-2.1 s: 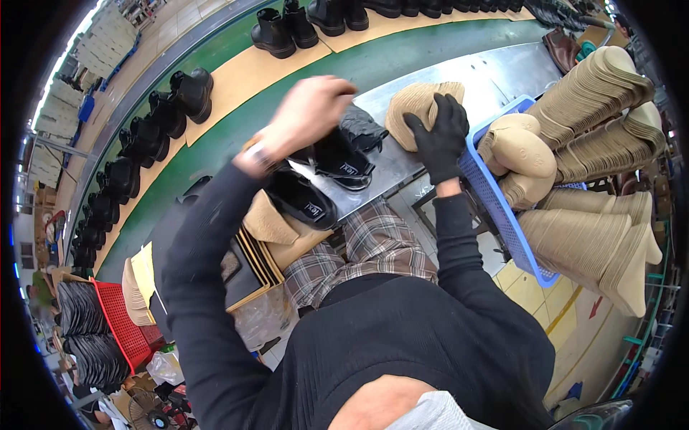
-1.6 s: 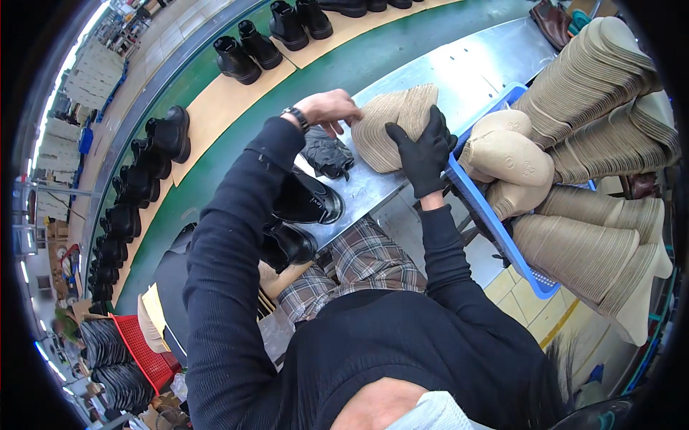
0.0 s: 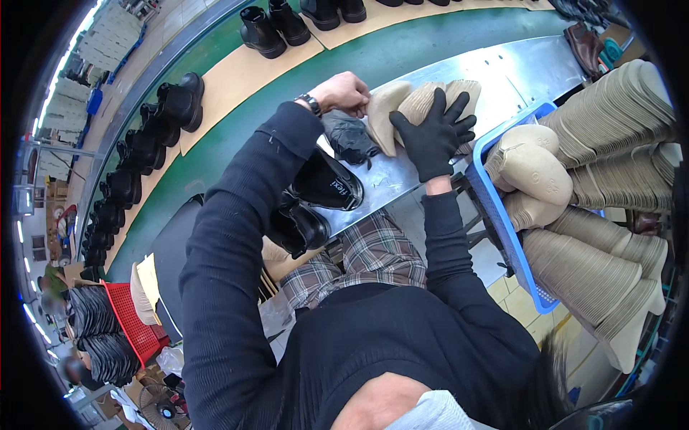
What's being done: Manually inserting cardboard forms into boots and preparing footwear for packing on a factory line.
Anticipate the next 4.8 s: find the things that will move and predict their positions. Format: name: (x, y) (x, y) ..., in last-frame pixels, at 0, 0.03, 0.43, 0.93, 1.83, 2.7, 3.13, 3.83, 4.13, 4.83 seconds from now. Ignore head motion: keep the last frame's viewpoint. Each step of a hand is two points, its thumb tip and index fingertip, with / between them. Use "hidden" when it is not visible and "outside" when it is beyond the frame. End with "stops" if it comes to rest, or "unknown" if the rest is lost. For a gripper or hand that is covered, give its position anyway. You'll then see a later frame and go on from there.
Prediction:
beige cardboard form: (382, 113) (378, 113) (360, 97) (327, 64) (256, 130) (140, 285) (188, 275) (165, 268) (162, 274) (188, 265)
beige cardboard form: hidden hidden hidden hidden (369, 97) (367, 118) stops
black wrapping paper sheet: (172, 253) (172, 253) (172, 253) (172, 253) (172, 253) (172, 253) (172, 253) (179, 264) (178, 260) (205, 278)
gray rectangular weight block: hidden hidden hidden hidden (213, 286) (213, 286) (231, 277) (219, 285) stops
left hand: (374, 103)/(377, 108) (370, 101)/(373, 107) (351, 83)/(355, 87) (341, 90)/(345, 88) (199, 120)/(239, 102) (164, 304)/(153, 296) (220, 286)/(204, 277) (169, 278)/(174, 275) (185, 285)/(168, 266) (203, 272)/(156, 257)
right hand: (390, 119)/(441, 90) (390, 118)/(441, 90) (377, 114)/(403, 87) (347, 101)/(366, 71) (357, 132)/(387, 96) (217, 286)/(195, 260) (244, 275)/(225, 273) (201, 280)/(188, 276) (190, 273)/(180, 271) (209, 288)/(199, 252)

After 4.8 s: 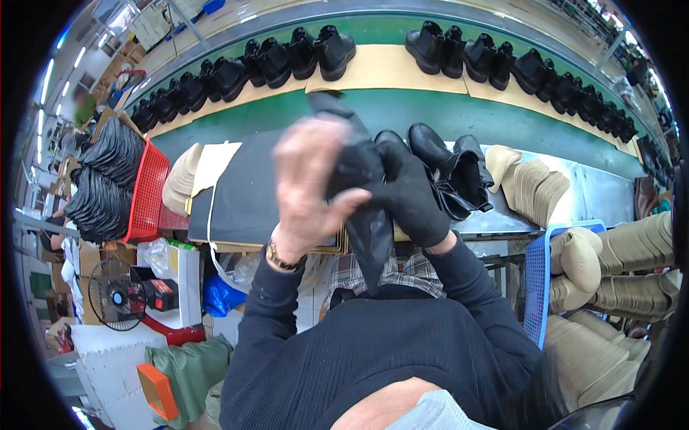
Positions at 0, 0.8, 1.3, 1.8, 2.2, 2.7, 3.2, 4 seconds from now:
beige cardboard form: (353, 161) (309, 152) (331, 162) (448, 193) (454, 238) hidden hidden hidden
black wrapping paper sheet: (361, 183) (371, 153) (340, 169) (451, 198) (453, 241) (443, 259) hidden hidden
black ankle boot: (392, 145) hidden hidden (407, 196) (418, 169) (420, 175) (402, 203) (392, 261)
left hand: (361, 178)/(341, 128) (253, 144)/(278, 102) (357, 172)/(343, 121) (422, 166)/(417, 148) (449, 207)/(452, 197) (449, 223)/(453, 212) (385, 244)/(342, 130) (290, 387)/(312, 346)
right hand: (356, 194)/(361, 160) (364, 244)/(358, 232) (378, 228)/(380, 166) (459, 227)/(456, 213) (455, 251)/(462, 240) (441, 252)/(444, 236) (438, 256)/(446, 224) (407, 241)/(408, 206)

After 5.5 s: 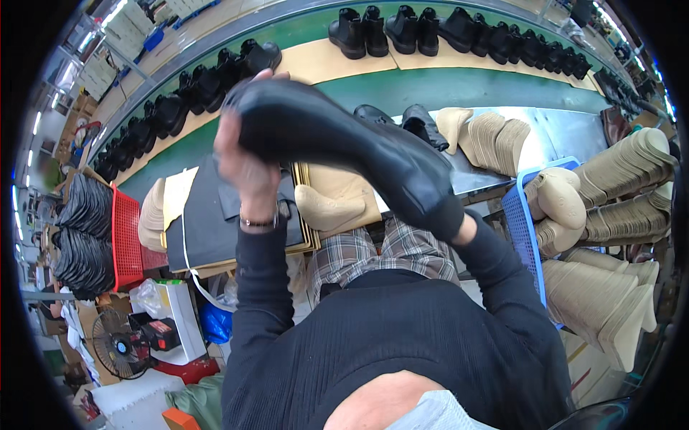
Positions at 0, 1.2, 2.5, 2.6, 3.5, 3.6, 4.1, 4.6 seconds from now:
black ankle boot: (339, 145) (350, 160) (278, 54) stops
black ankle boot: (401, 127) (379, 134) (302, 49) stops
black ankle boot: (348, 33) (348, 33) (342, 38) (339, 40) (344, 163) (348, 159) stops
black ankle boot: (375, 31) (375, 31) (370, 39) (365, 40) (375, 144) (380, 143) stops
left hand: (224, 113)/(263, 81) (342, 151)/(335, 131) (319, 223)/(325, 194) (320, 225)/(324, 194) (346, 113)/(338, 110) (344, 111)/(338, 116) stops
right hand: (374, 177)/(363, 145) (370, 190)/(380, 172) (350, 40)/(354, 28) (345, 39)/(350, 33) (384, 116)/(386, 99) (382, 107)/(382, 101) (370, 104)/(375, 109) (371, 102)/(376, 112)

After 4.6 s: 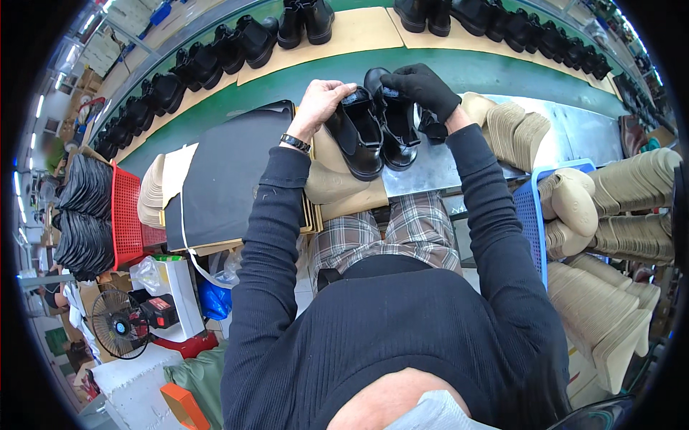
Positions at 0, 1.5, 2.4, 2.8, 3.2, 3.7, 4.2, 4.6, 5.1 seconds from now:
form wrapped in black paper: (433, 126) (466, 94) (500, 109) (478, 132) (448, 142) hidden hidden hidden hidden
black ankle boot: (394, 120) (414, 144) (436, 143) (435, 149) (431, 145) (438, 132) (378, 173) (341, 218) (356, 148)
left hand: (353, 88)/(352, 96) (451, 97)/(439, 67) (430, 117)/(436, 120) (429, 132)/(434, 134) (432, 129)/(441, 126) (431, 124)/(433, 94) (250, 297)/(244, 130) (256, 368)/(226, 331) (233, 279)/(201, 22)
right hand: (385, 79)/(390, 90) (492, 114)/(528, 92) (526, 83)/(532, 84) (480, 105)/(496, 94) (449, 149)/(449, 127) (420, 131)/(424, 131) unknown

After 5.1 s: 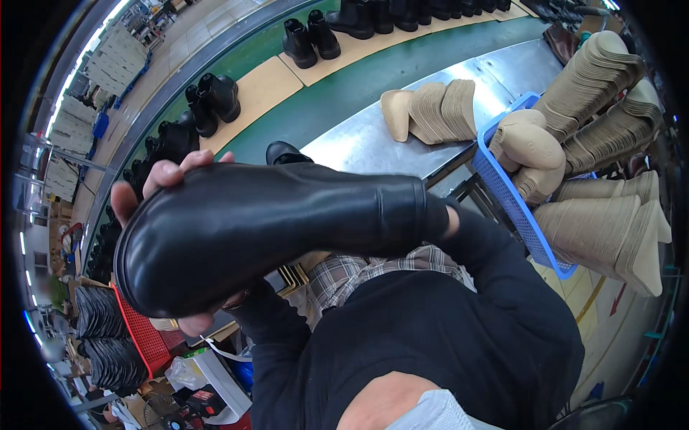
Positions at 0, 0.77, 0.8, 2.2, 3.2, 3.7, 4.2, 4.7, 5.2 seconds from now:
beige cardboard form: (395, 113) (395, 113) (395, 113) (177, 238) (194, 246) (193, 254) (229, 227) (274, 227) (198, 195)
black wrapping paper sheet: (211, 263) (211, 263) (211, 263) (211, 263) (211, 246) (197, 253) (197, 243) (258, 277) (183, 251)
black ankle boot: (264, 226) (345, 129) (347, 138) (346, 150) stops
left hand: (214, 357)/(111, 198) (254, 145)/(222, 118) (257, 149)/(226, 123) (194, 280)/(189, 273) (193, 256)/(191, 252) (212, 272)/(201, 255) (198, 254)/(196, 251) (224, 244)/(193, 227) (175, 251)/(153, 213)

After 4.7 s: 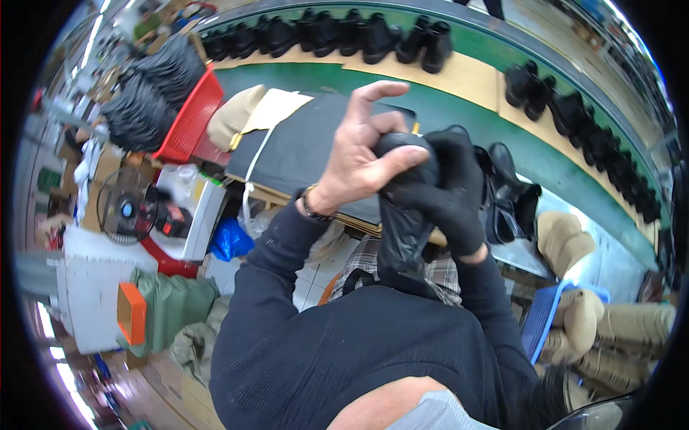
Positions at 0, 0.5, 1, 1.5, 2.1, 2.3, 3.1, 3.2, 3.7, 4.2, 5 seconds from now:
beige cardboard form: (407, 177) (387, 93) (341, 104) (370, 147) (401, 148) (391, 146) (517, 175) (508, 184) (493, 221) hidden hidden
black wrapping paper sheet: (407, 204) (389, 119) (386, 146) (390, 154) (409, 147) (401, 146) (526, 180) (518, 190) (502, 225) hidden hidden
black ankle boot: (482, 188) (482, 188) (482, 188) (482, 188) (482, 188) (482, 188) (482, 188) (462, 188) (461, 165) (471, 185) (468, 241)
left hand: (418, 155)/(412, 115) (397, 112)/(392, 65) (303, 87)/(334, 61) (419, 180)/(377, 95) (359, 118)/(413, 106) (384, 145)/(406, 105) (492, 176)/(510, 131) (478, 170)/(493, 146) (493, 191)/(492, 184) (483, 253)/(492, 243) (359, 344)/(438, 256)
right hand: (402, 192)/(425, 138) (411, 186)/(409, 145) (383, 246)/(371, 223) (442, 163)/(434, 146) (418, 210)/(432, 177) (428, 189)/(434, 167) (512, 208)/(513, 195) (519, 211)/(516, 207) (498, 251)/(514, 249) unknown

